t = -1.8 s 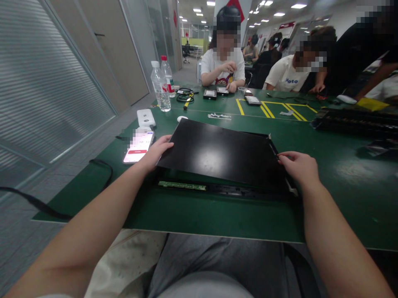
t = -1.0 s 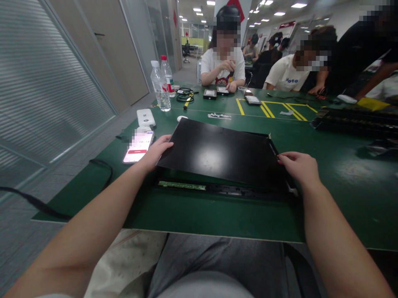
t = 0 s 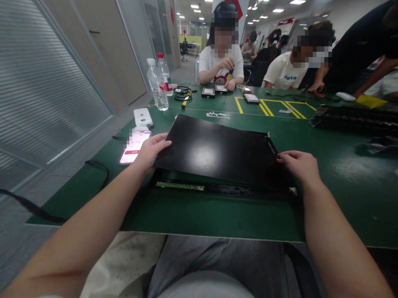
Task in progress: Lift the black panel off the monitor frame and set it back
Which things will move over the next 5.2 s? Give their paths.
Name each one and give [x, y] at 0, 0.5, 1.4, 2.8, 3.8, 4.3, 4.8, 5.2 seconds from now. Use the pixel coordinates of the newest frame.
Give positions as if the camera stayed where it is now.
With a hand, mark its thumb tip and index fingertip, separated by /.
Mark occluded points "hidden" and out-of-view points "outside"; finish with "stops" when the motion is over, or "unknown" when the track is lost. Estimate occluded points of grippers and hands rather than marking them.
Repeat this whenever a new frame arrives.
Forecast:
left hand: [173, 143]/[175, 136] [172, 144]/[171, 142] [177, 153]/[173, 149] [181, 158]/[176, 149] [173, 180]/[186, 159] [174, 179]/[187, 160] [178, 162]/[180, 150] [168, 154]/[173, 151]

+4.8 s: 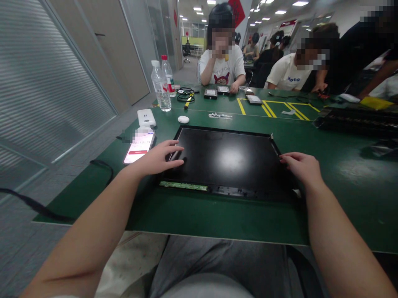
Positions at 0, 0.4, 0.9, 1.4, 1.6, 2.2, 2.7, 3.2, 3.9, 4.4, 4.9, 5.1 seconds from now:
left hand: [181, 162]/[183, 150] [171, 154]/[175, 152] [169, 156]/[177, 150] [170, 154]/[176, 149] [171, 153]/[176, 150] [171, 153]/[176, 148] [171, 153]/[176, 148] [168, 156]/[175, 144] [167, 153]/[167, 149] [170, 152]/[172, 149] [171, 145]/[174, 139] [172, 144]/[172, 136]
right hand: [283, 157]/[280, 158] [281, 159]/[279, 157] [284, 166]/[277, 158] [284, 166]/[277, 160] [284, 167]/[276, 160] [290, 153]/[290, 150] [296, 149]/[297, 151] [304, 146]/[309, 159] [300, 148]/[308, 160] [280, 162]/[279, 158] stops

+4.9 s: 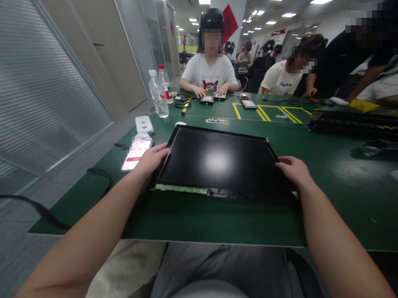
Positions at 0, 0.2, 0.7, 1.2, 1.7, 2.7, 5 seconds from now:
black flat display panel: [221, 160] [221, 158] [219, 157] [218, 156] [218, 154] [219, 153] [310, 149]
left hand: [169, 151]/[172, 145] [170, 150]/[170, 142] [172, 147]/[164, 140] [175, 147]/[174, 142] [174, 150]/[176, 140] [174, 150]/[176, 140] [172, 162]/[176, 153]
right hand: [276, 164]/[277, 161] [276, 163]/[277, 161] [277, 165]/[272, 158] [275, 165]/[272, 158] [274, 165]/[271, 159] [273, 163]/[271, 158] [323, 159]/[330, 160]

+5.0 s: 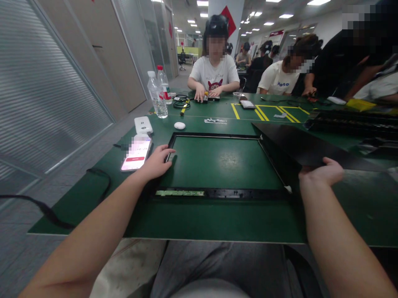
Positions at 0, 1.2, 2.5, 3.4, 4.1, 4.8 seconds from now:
black flat display panel: [308, 147] [300, 146] [294, 137] [230, 142] [227, 139] [224, 150]
left hand: [172, 162]/[175, 153] [174, 162]/[175, 152] [172, 157]/[175, 150] [169, 146]/[170, 132] [172, 147]/[167, 139] [180, 157]/[172, 145]
right hand: [320, 157]/[327, 158] [298, 162]/[305, 158] [309, 151]/[315, 149] [292, 151]/[291, 148] [278, 152]/[279, 147] [272, 156]/[271, 153]

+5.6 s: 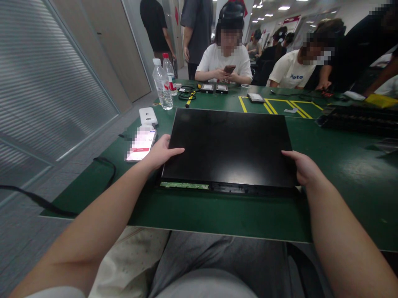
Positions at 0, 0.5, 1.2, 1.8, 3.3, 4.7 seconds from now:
left hand: [185, 150]/[177, 140] [185, 150]/[178, 136] [185, 150]/[177, 136] [185, 151]/[177, 136] [185, 152]/[176, 137] [185, 152]/[179, 132]

